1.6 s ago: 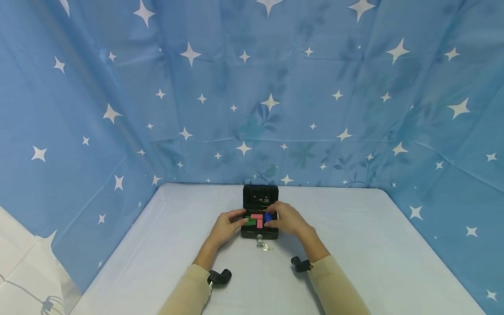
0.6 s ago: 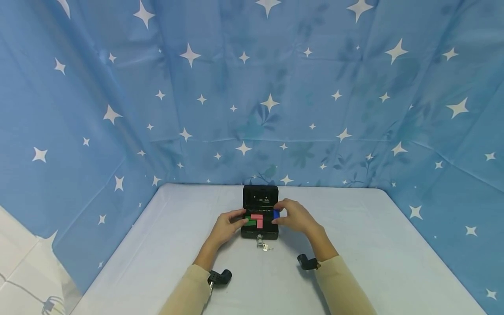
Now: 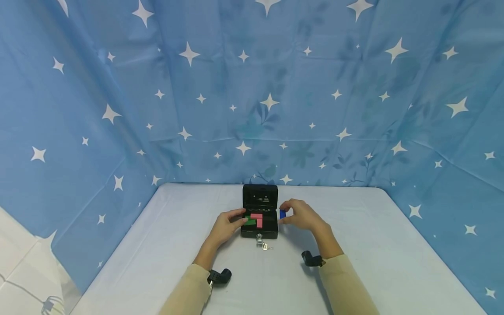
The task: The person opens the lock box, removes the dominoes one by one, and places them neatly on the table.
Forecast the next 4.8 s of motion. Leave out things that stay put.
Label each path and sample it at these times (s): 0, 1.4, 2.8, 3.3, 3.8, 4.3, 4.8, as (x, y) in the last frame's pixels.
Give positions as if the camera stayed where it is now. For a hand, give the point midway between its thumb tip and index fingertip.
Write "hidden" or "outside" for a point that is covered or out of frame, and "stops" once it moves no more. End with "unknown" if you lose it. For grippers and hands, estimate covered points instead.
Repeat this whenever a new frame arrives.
blue domino: (283, 214) (283, 220) (283, 224) stops
right hand: (283, 217) (285, 223) (285, 227) (284, 227) (284, 227) (283, 219) (277, 215)

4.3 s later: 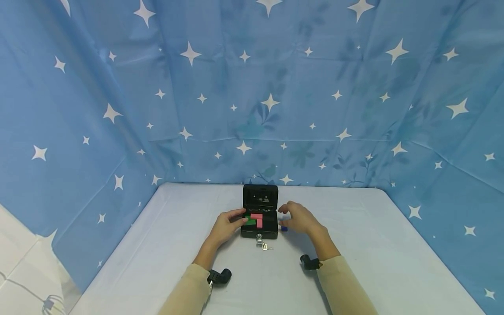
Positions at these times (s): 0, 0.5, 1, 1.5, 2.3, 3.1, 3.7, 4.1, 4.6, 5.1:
right hand: (283, 219) (277, 215) (271, 215) (267, 217) (267, 222) (267, 223) stops

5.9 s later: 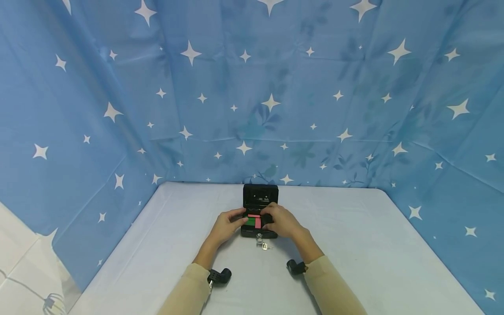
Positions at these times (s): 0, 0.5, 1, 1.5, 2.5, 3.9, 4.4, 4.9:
black domino: (266, 219) (269, 216) (272, 214) (274, 214) (280, 214) (289, 220) stops
right hand: (265, 221) (266, 218) (270, 217) (273, 216) (280, 216) (290, 224) stops

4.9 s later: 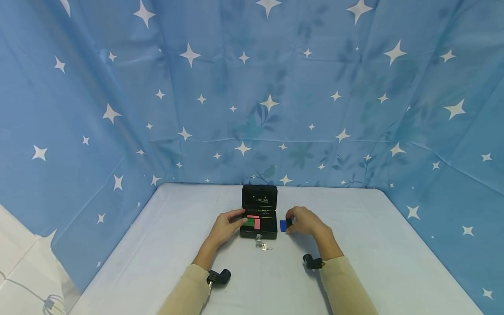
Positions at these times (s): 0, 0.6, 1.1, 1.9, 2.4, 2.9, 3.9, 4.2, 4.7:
right hand: (290, 228) (290, 229) (289, 228) (289, 228) (288, 228) (288, 228) (281, 216) (278, 217) (272, 217)

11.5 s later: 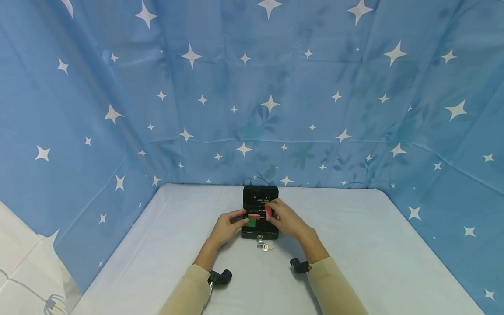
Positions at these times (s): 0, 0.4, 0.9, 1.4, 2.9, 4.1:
pink domino: (269, 213) (271, 212) (274, 212) (277, 214) (284, 217) (290, 220)
right hand: (269, 213) (272, 212) (275, 213) (279, 214) (287, 220) (292, 223)

